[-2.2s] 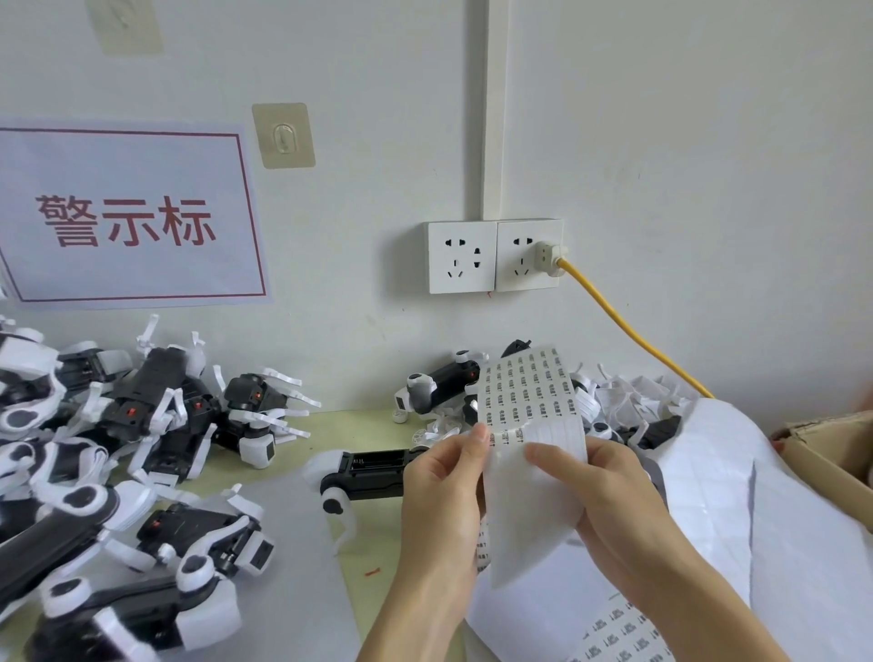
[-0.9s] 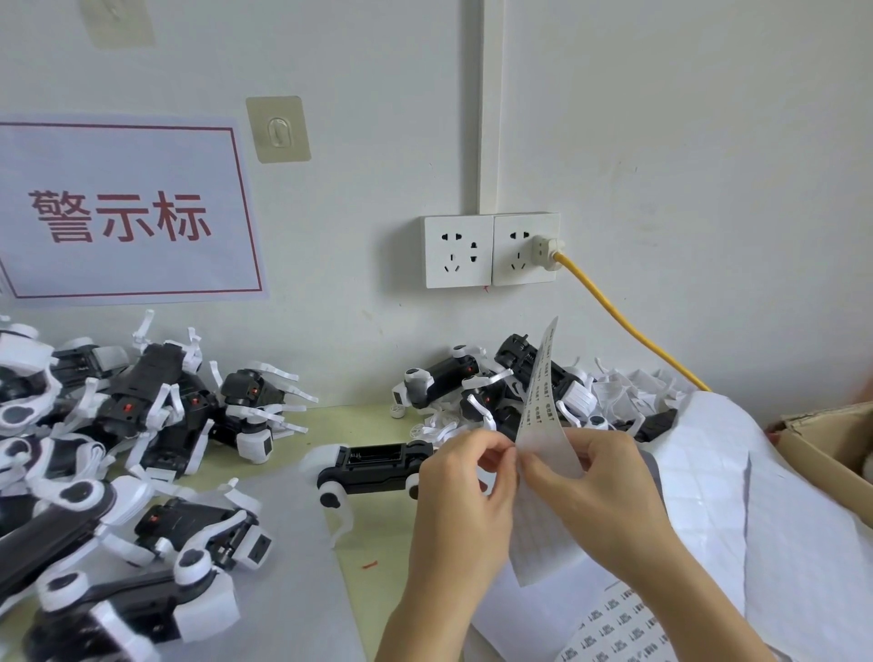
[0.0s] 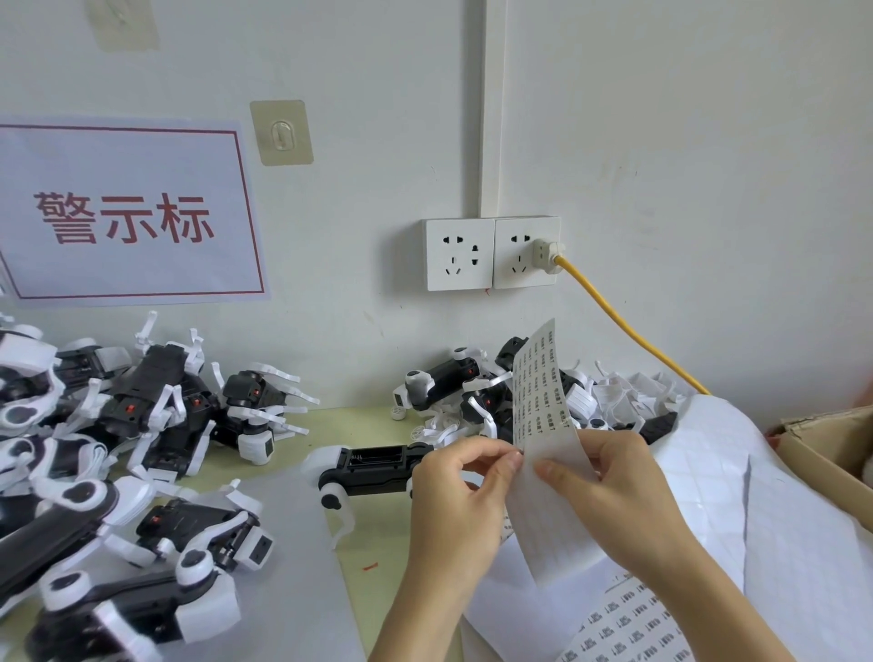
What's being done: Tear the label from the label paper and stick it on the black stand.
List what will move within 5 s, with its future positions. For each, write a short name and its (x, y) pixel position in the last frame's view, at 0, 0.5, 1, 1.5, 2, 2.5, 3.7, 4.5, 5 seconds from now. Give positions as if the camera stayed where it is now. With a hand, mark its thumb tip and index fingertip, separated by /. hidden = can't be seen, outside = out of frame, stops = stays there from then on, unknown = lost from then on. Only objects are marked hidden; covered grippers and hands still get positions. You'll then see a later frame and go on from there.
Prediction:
white printed label sheet: (550, 450) (589, 466) (528, 503) stops
black stand with white legs: (377, 470) (377, 470) (377, 470) (377, 470) (377, 470) (413, 433) (474, 454) stops
small white label: (520, 453) (474, 428) (472, 427) (471, 421) (533, 434) (518, 426) (488, 459) stops
left hand: (513, 453)/(530, 457) (462, 429)/(475, 435) (463, 430)/(472, 442) (470, 424)/(487, 437) (374, 494)/(386, 412) (441, 438)/(420, 432) (495, 475)/(481, 398) (499, 469)/(485, 399) (497, 466)/(483, 397)
right hand: (532, 461)/(515, 456) (594, 446)/(605, 380) (541, 447)/(507, 414) (499, 479)/(447, 442) (529, 443)/(531, 435) (516, 433)/(517, 440) (493, 457)/(497, 475) (494, 454)/(496, 471) (494, 452)/(493, 467)

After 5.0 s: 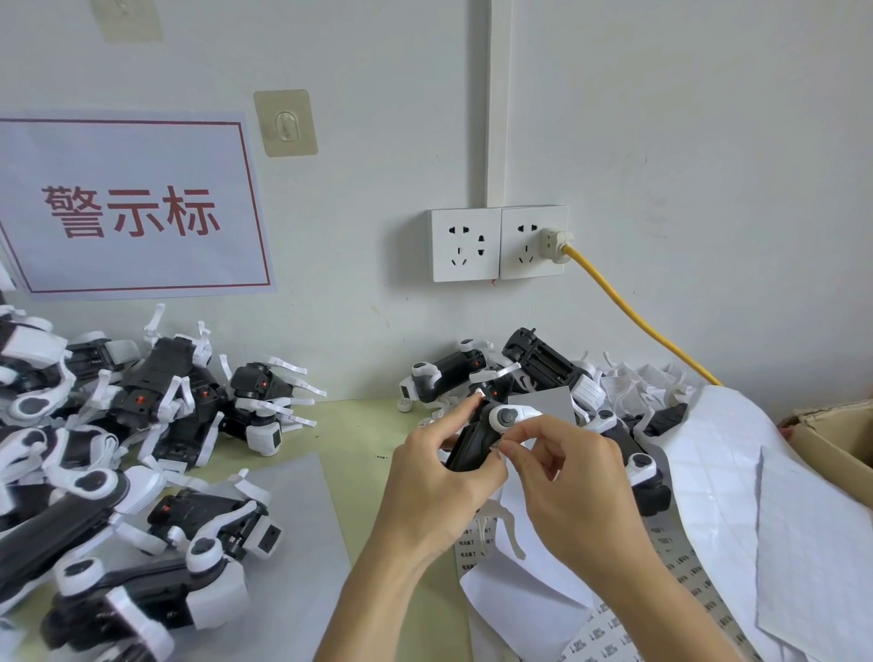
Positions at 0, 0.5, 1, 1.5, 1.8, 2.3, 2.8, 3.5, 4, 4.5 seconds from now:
black stand with white legs: (476, 437) (475, 436) (476, 437) (474, 436) (473, 438) (472, 436) (446, 434) (444, 432) (471, 429) (503, 434)
left hand: (504, 456)/(490, 388) (500, 458)/(489, 387) (500, 460)/(486, 389) (500, 455)/(489, 388) (503, 451)/(489, 386) (500, 453)/(492, 387) (462, 427)/(457, 379) (458, 429)/(447, 372) (483, 422)/(468, 365) (521, 442)/(509, 373)
right hand: (501, 442)/(501, 457) (502, 451)/(502, 468) (500, 448)/(498, 464) (498, 450)/(496, 461) (498, 451)/(496, 458) (498, 445)/(492, 448) (520, 434)/(500, 431) (541, 429)/(510, 423) (548, 413)/(537, 369) (512, 410)/(518, 377)

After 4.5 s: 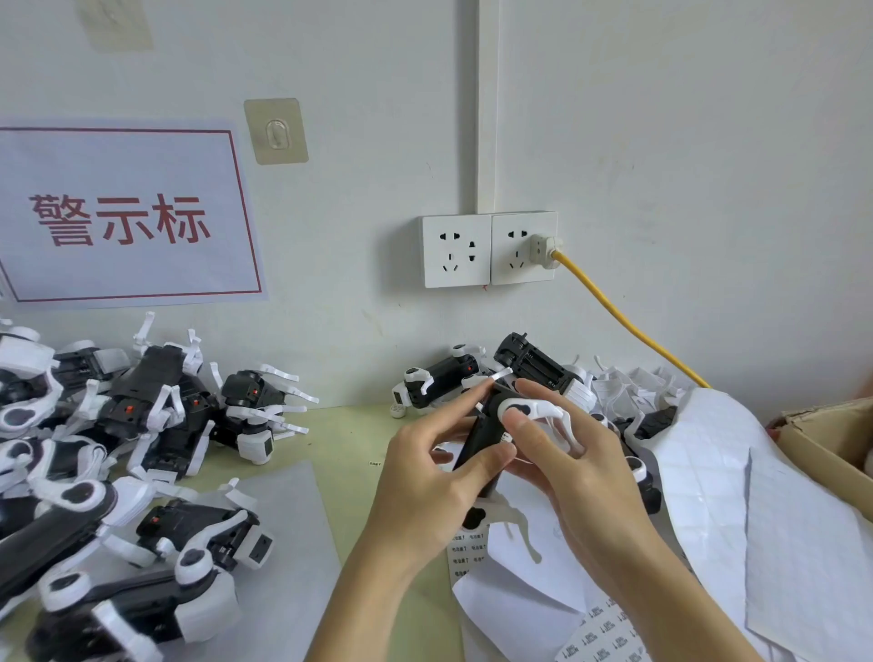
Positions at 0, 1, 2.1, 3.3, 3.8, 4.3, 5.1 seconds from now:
black stand with white legs: (486, 444) (479, 402) (518, 416) hidden hidden hidden hidden
black stand with white legs: (251, 390) (251, 390) (251, 390) (264, 382) (266, 384) (322, 365) (409, 446)
small white label: hidden (501, 408) (542, 415) hidden hidden hidden hidden
left hand: (511, 447)/(499, 379) (439, 392)/(435, 394) (446, 406)/(452, 405) (311, 427)/(323, 389) (268, 379)/(267, 343) (327, 393)/(330, 349) (442, 483)/(434, 425)
right hand: (502, 416)/(508, 382) (533, 400)/(511, 401) (571, 410)/(541, 411) (637, 404)/(616, 391) (639, 407)/(620, 384) (635, 409)/(617, 396) (646, 404)/(622, 390)

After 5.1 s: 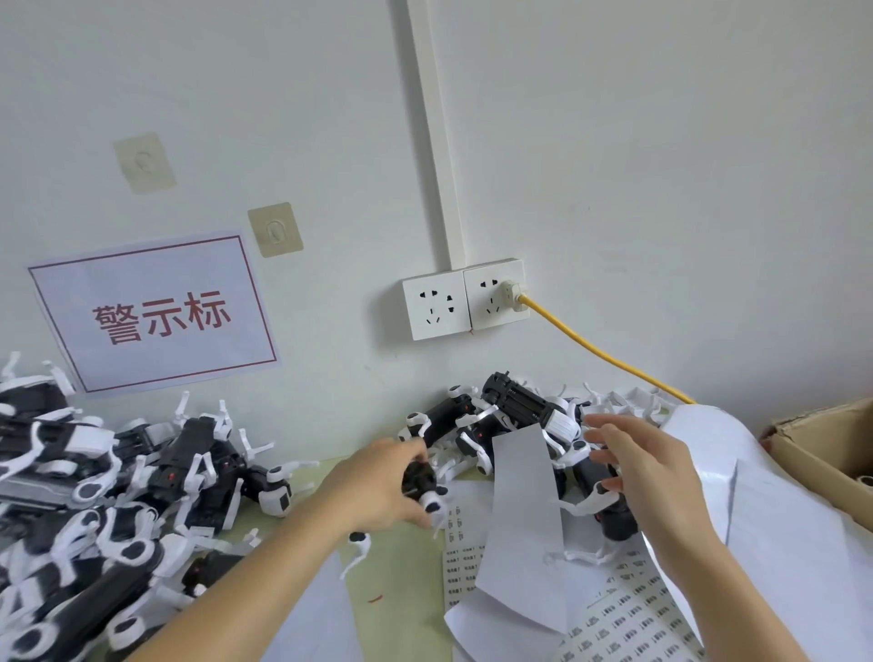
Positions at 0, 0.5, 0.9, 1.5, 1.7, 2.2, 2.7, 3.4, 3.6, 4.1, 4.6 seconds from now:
white printed label sheet: (525, 525) (525, 525) (502, 495) (515, 503) (494, 501) (491, 490) (506, 499) (514, 494) (516, 493) (515, 503) (515, 502)
black stand with white legs: (396, 489) (358, 509) stops
left hand: (435, 520)/(426, 466) (479, 588)/(499, 503) (481, 493)/(489, 482) (497, 480)/(501, 477) (466, 457)/(474, 463) (464, 460)/(446, 444) (483, 467)/(494, 465) (481, 465)/(490, 471) (478, 465)/(490, 472) (490, 468)/(499, 470) (484, 472)/(494, 480)
right hand: (606, 431)/(579, 420) (600, 433)/(575, 421) (569, 435)/(540, 432) (528, 422)/(512, 445) (497, 453)/(493, 477) (500, 460)/(488, 479) (492, 465)/(480, 479) (484, 474)/(469, 487) (486, 474)/(467, 478) (497, 470)/(488, 491) (486, 474)/(471, 491)

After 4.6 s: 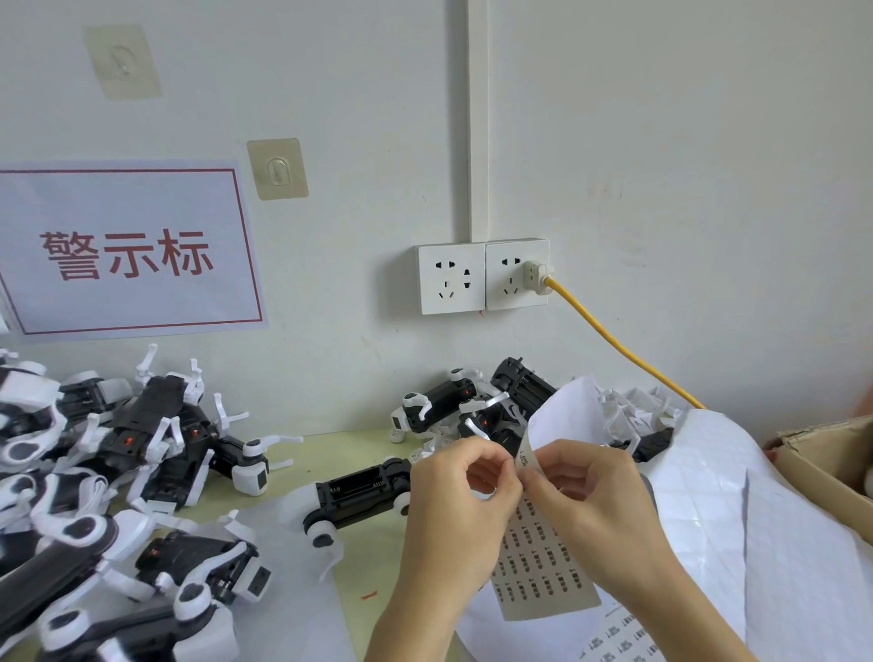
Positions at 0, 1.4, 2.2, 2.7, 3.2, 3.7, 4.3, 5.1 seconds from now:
white printed label sheet: (543, 500) (523, 494) (541, 506) (544, 493) (539, 493) (528, 468) (585, 393) (488, 437)
left hand: (509, 464)/(524, 474) (519, 446)/(516, 438) (517, 458)/(527, 465) (512, 467)/(524, 466) (525, 452)/(533, 451) (521, 451)/(493, 409) (547, 446)/(532, 497) (458, 435)/(481, 427)
right hand: (515, 467)/(504, 485) (532, 451)/(516, 461) (526, 467)/(515, 491) (527, 464)/(507, 474) (536, 453)/(517, 457) (554, 449)/(539, 454) (591, 432)/(583, 419) (554, 426)/(553, 403)

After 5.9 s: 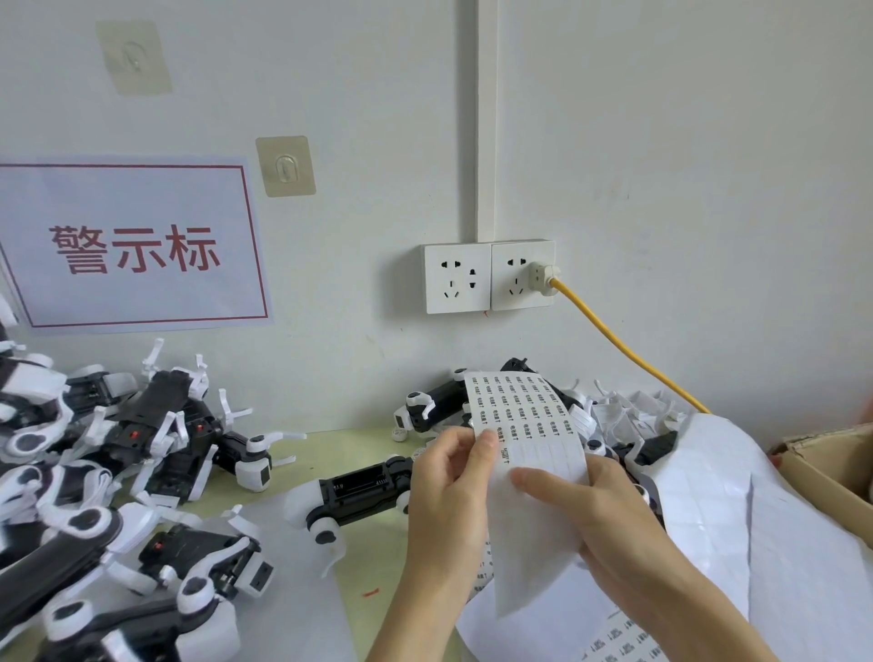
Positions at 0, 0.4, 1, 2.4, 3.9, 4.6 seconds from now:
white printed label sheet: (529, 471) (553, 469) (553, 476) (557, 464) (489, 514) (489, 514)
small white label: hidden hidden hidden (520, 461) (463, 438) (476, 426)
left hand: (487, 426)/(495, 454) (507, 451)/(520, 451) (510, 461)/(532, 466) (513, 458)/(528, 469) (451, 436)/(467, 445) (468, 437)/(496, 449)
right hand: (509, 478)/(497, 455) (524, 459)/(523, 443) (518, 468)/(511, 468) (532, 481)/(532, 481) (489, 524)/(442, 437) (496, 509)/(454, 444)

